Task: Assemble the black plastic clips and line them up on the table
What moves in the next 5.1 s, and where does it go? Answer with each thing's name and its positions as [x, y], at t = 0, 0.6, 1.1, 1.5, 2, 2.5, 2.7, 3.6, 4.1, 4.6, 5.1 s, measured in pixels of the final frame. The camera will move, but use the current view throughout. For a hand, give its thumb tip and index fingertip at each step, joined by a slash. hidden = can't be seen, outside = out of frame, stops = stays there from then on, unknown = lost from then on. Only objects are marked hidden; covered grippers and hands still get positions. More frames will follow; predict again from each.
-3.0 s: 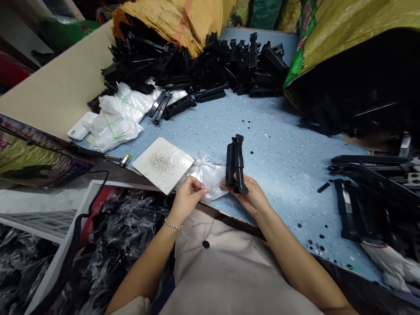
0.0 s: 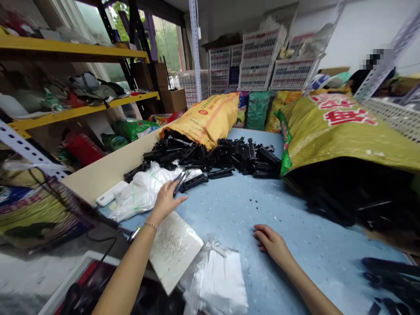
black plastic clip: [180, 181] [218, 194] [214, 192] [210, 196] [206, 201] stops
black plastic clip: [194, 182] [232, 205] [229, 202] [223, 203] stops
black plastic clip: hidden hidden hidden [259, 193] [283, 234] outside outside outside stops
black plastic clip: hidden hidden [267, 183] [238, 235] [238, 235] [238, 235] [238, 235] [242, 246] [260, 273] [280, 293] [262, 271]
left hand: [185, 199]/[178, 184] [217, 204]/[218, 190] [216, 198]/[212, 188] [211, 205]/[209, 191] [263, 257]/[249, 226] unknown
right hand: [257, 233]/[254, 230] [266, 148]/[267, 146] [252, 162]/[260, 165] [264, 202]/[267, 189] [288, 255]/[283, 239] [298, 277]/[292, 290] [294, 302]/outside [255, 252]/[253, 265] [277, 255]/[272, 264] [267, 295]/outside [265, 306]/outside

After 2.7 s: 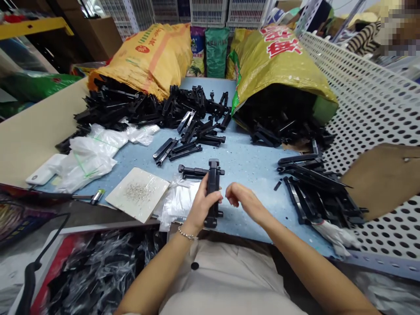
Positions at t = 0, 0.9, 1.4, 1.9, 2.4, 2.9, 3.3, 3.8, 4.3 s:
black plastic clip: [213, 192] [239, 204] stops
black plastic clip: [194, 172] [200, 173] [211, 182] [219, 183] [205, 173] [201, 175] [224, 178] stops
black plastic clip: [211, 140] [211, 140] [211, 140] [211, 140] [211, 140] [211, 140] [209, 136] [208, 176] [201, 176]
left hand: [222, 192]/[214, 173] [198, 176]/[200, 170] [214, 176]/[216, 178] [219, 190]/[208, 175] [211, 183]/[207, 175] unknown
right hand: [230, 188]/[226, 199] [208, 173]/[209, 184] [221, 167]/[220, 176] [215, 193]/[221, 208] [213, 198]/[216, 213] [212, 193]/[217, 207] [217, 142]/[216, 143] [220, 166]/[217, 163] [212, 204]/[214, 200]

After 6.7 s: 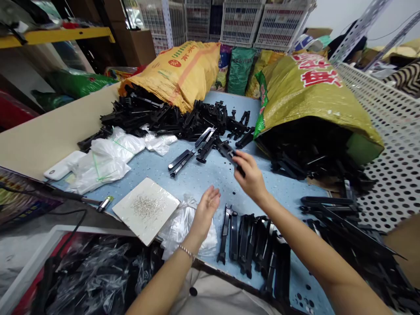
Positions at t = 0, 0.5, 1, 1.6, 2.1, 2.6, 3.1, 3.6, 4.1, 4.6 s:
black plastic clip: [278, 270] [278, 270] [278, 270] [278, 223] [272, 218] stops
black plastic clip: [230, 156] [229, 206] [218, 218] [219, 219] [234, 225] [226, 212] [211, 204] [212, 207] [214, 206] [220, 223]
left hand: [216, 197]/[215, 188] [237, 206]/[232, 198] [224, 210]/[218, 205] [215, 198]/[228, 206] [210, 236]/[203, 236] [205, 235]/[195, 240] [200, 236]/[197, 240] [191, 231]/[184, 231] [203, 235]/[197, 231] [182, 235]/[191, 216]
right hand: [237, 171]/[231, 160] [238, 190]/[236, 200] [242, 249]/[242, 254] [269, 215]/[269, 196] [242, 252]/[240, 228] [230, 227]/[223, 224] [217, 215]/[216, 217] [214, 220]/[213, 222] [218, 220]/[215, 222] [226, 237]/[216, 238]

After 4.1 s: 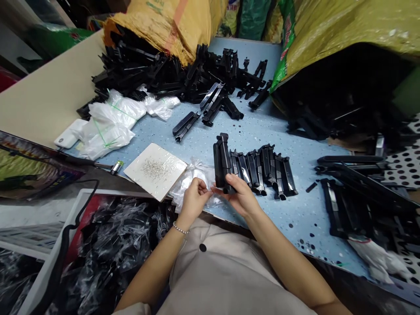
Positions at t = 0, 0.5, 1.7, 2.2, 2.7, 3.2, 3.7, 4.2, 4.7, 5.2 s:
black plastic clip: [239, 168] [239, 168] [239, 168] [238, 171] [243, 166] [230, 165] [224, 168] [221, 192] hidden hidden
black plastic clip: [254, 171] [254, 171] [254, 171] [254, 171] [254, 171] [254, 171] [254, 171] [254, 171] [254, 171] [241, 181]
black plastic clip: [223, 163] [230, 178] hidden hidden hidden hidden hidden hidden hidden hidden
small clear plastic bag: hidden hidden [202, 186] [202, 186] [200, 180] [203, 184] [206, 187] [191, 184] hidden hidden
left hand: [212, 193]/[205, 189] [191, 192]/[199, 176] [107, 247]/[106, 253] [159, 241]/[147, 253] [212, 195]/[211, 198] [212, 194]/[206, 195] [192, 194]/[202, 192] [201, 205]/[208, 179] [119, 251]/[115, 249] [144, 242]/[139, 251]
right hand: [227, 177]/[224, 180] [236, 191]/[225, 193] [214, 215]/[205, 206] [241, 176]/[246, 172] [244, 175]/[239, 170] [230, 173]/[230, 177] [224, 176]/[224, 179] [221, 195]/[216, 203] [243, 177]/[233, 167] [254, 167]/[240, 166]

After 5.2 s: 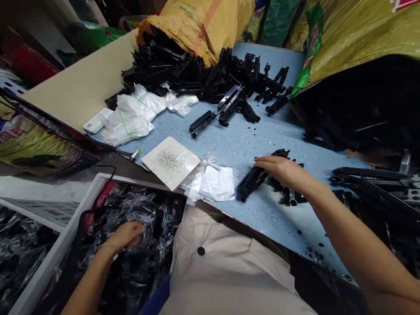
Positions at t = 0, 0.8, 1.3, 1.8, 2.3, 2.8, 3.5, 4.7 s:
black plastic clip: [283, 166] [283, 166] [283, 166] [283, 166] [283, 166] [283, 166] [283, 166] [268, 174]
black plastic clip: [253, 180] [258, 157] [253, 153] [245, 156] [248, 159] [251, 159] [248, 196] hidden
small clear plastic bag: [217, 182] [210, 176] [212, 176] [212, 178] [214, 178] [215, 178] [216, 180] hidden
left hand: [154, 227]/[147, 235] [225, 190]/[217, 190] [225, 190]/[218, 176] [225, 189]/[218, 174] [221, 186]/[219, 180] [216, 186]/[218, 181] [207, 189]/[213, 172] [146, 214]/[141, 222]
right hand: [267, 168]/[253, 166] [249, 176]/[244, 178] [241, 173]/[239, 173] [234, 177]/[233, 174] [237, 180]/[236, 177] [238, 179]/[237, 177] [247, 212]/[236, 215] [274, 161]/[261, 159]

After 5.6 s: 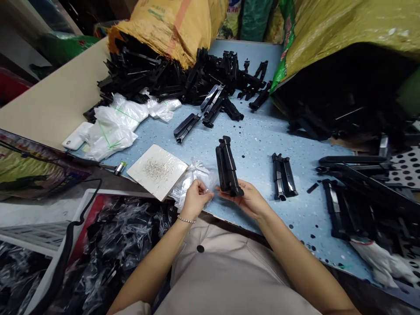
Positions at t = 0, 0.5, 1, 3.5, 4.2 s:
left hand: [215, 195]/[204, 191] [216, 197]/[209, 190] [197, 195]/[204, 194] [133, 249]/[128, 246] [138, 226]/[135, 226]

